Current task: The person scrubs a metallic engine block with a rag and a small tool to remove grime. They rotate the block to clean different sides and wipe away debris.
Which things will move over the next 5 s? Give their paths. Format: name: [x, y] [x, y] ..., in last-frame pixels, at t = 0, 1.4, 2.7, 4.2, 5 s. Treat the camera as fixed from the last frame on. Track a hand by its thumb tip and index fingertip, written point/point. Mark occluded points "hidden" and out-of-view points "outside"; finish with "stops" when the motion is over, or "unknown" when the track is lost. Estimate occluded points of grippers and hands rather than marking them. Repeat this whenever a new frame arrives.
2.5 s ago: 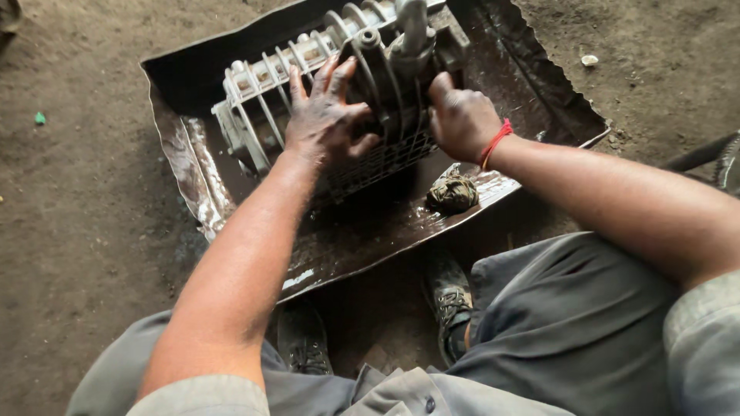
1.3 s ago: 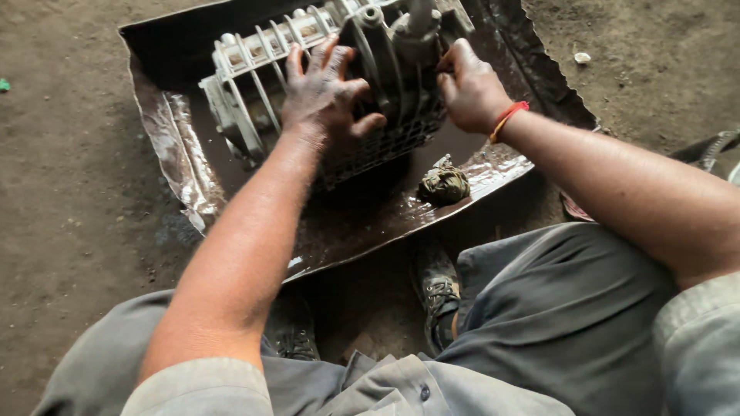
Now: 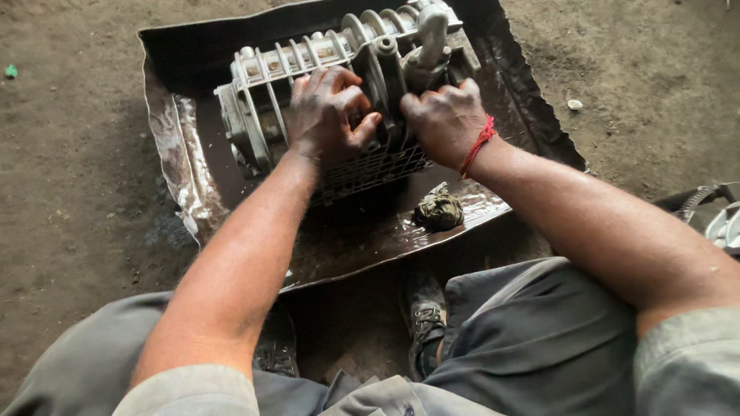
small black scraper tool: hidden [528, 86] [464, 96] [479, 92] [484, 88]
left hand: [374, 120]/[359, 114] [355, 120]/[356, 113] [358, 124]/[356, 110] [357, 126]/[353, 109] [363, 128]/[358, 105]
right hand: [418, 113]/[415, 112] [523, 91]/[525, 72] [470, 102]/[468, 92] [475, 97]/[485, 86] [479, 89]/[493, 78]

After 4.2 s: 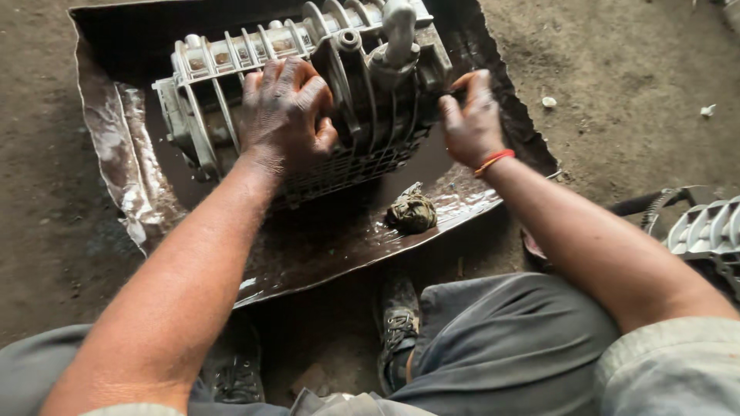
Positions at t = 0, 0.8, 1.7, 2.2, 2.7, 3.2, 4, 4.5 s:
small black scraper tool: [453, 92] [459, 89] [451, 93] [449, 95] [490, 103] [443, 107] [444, 107] [480, 113]
right hand: [449, 98]/[460, 87] [454, 90]/[468, 79] [449, 98]/[462, 85] [447, 95]/[460, 80] [482, 119]/[486, 88] [444, 113]/[450, 96] [442, 109]/[444, 99] [483, 117]/[479, 91]

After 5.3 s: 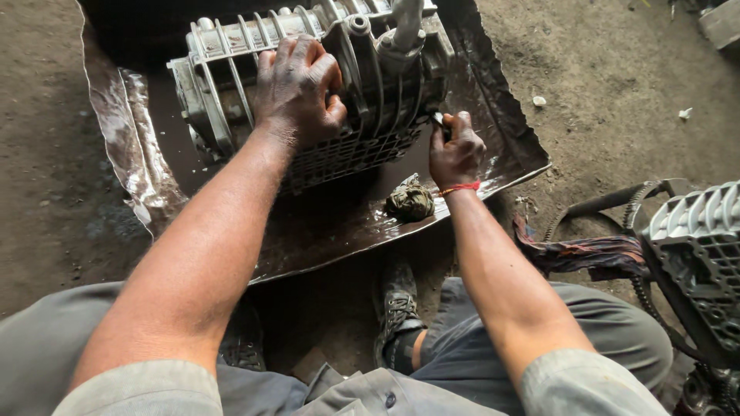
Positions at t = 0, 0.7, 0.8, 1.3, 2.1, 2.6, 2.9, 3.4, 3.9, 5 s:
ribbed metal engine block: [312, 88] [315, 85] [315, 82] [314, 81] [310, 81] [309, 85] [311, 79] [310, 88] [311, 112] [323, 96]
dirty wadded rag: [408, 201] [408, 201] [408, 201] [408, 201] [408, 201] [408, 201] [408, 201] [408, 201] [396, 213] [390, 198]
small black scraper tool: [441, 122] [437, 124] [439, 123] [431, 100] [412, 90] [396, 104] hidden hidden hidden [333, 170]
left hand: [330, 102]/[328, 87] [338, 108]/[332, 87] [339, 108]/[333, 86] [334, 104]/[328, 84] [333, 106]/[329, 85] [328, 100]/[323, 84] [331, 98]/[325, 77] [320, 90]/[321, 71] [311, 91]/[300, 60] [303, 96]/[297, 68]
right hand: [438, 122]/[446, 118] [435, 126]/[439, 125] [435, 124]/[438, 127] [439, 108]/[443, 104] [418, 105]/[419, 91] [395, 113]/[399, 100] [385, 155]/[386, 141] [339, 221]/[344, 202] [391, 209]/[393, 210] [402, 201]/[405, 199]

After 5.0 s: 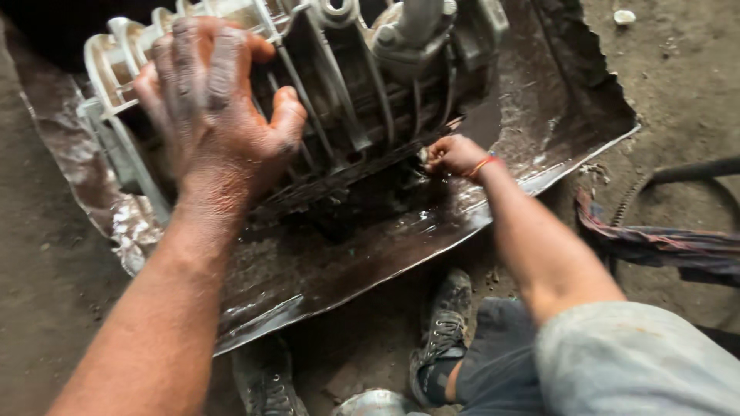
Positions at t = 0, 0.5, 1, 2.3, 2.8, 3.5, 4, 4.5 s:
ribbed metal engine block: [306, 98] [301, 101] [304, 98] [259, 118] [284, 101] [266, 92] [264, 83] [283, 94]
dirty wadded rag: [421, 165] [431, 159] [442, 156] [360, 200] [101, 188] [181, 413] [375, 145] [417, 233]
left hand: [276, 102]/[257, 61] [273, 107]/[254, 66] [279, 102]/[261, 61] [280, 104]/[240, 30] [305, 83]/[253, 8] [265, 60]/[236, 24] [240, 64]/[241, 22] [248, 64]/[238, 15]
right hand: [436, 162]/[441, 157] [427, 175]/[429, 153] [428, 171]/[436, 146] [395, 46]/outside [216, 29]/outside [325, 199]/[305, 189] [408, 87]/[431, 75] [389, 176]/[399, 145]

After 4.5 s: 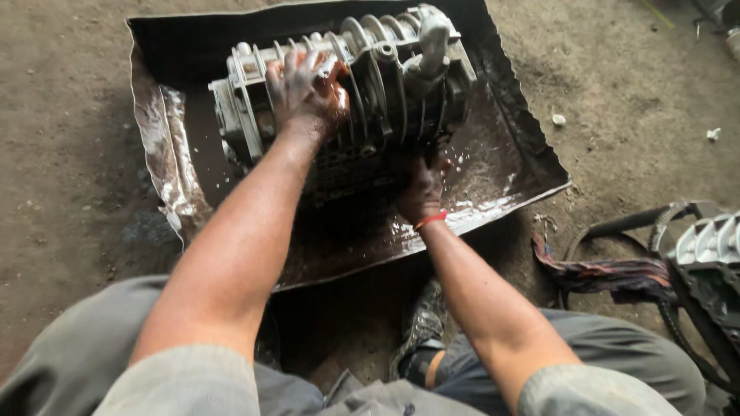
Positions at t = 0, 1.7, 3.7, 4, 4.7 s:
dirty wadded rag: [423, 159] [459, 75] [344, 204] [370, 191] [393, 191]
right hand: [399, 175]/[407, 150] [435, 99]/[450, 77] [339, 218]/[337, 210] [370, 197]/[368, 186] [389, 200]/[388, 188]

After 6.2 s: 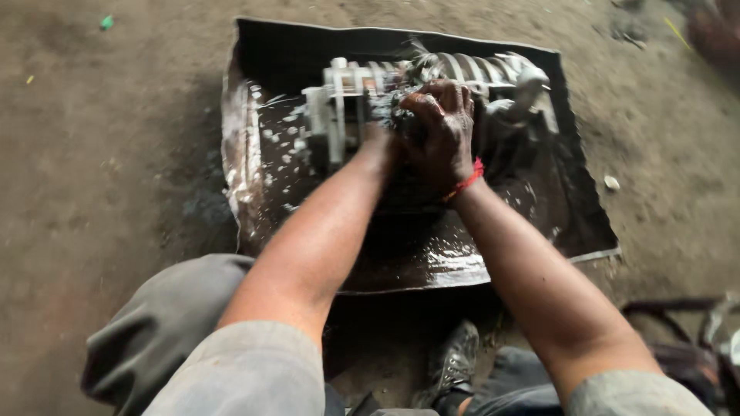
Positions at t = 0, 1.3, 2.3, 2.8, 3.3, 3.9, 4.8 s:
ribbed metal engine block: [422, 127] [415, 137] [428, 132] [435, 130] [409, 110] [422, 86] [391, 113]
dirty wadded rag: [405, 98] [578, 105] [515, 142] [502, 106] [490, 72] [417, 123] hidden
left hand: [424, 120]/[428, 102] [410, 117]/[415, 105] [413, 210]/[435, 153] [419, 130]/[403, 65] [399, 72]/[373, 21] [350, 20]/[345, 4] [337, 41]/[336, 24]
right hand: [409, 121]/[410, 98] [555, 108]/[581, 92] [494, 149]/[526, 126] unknown

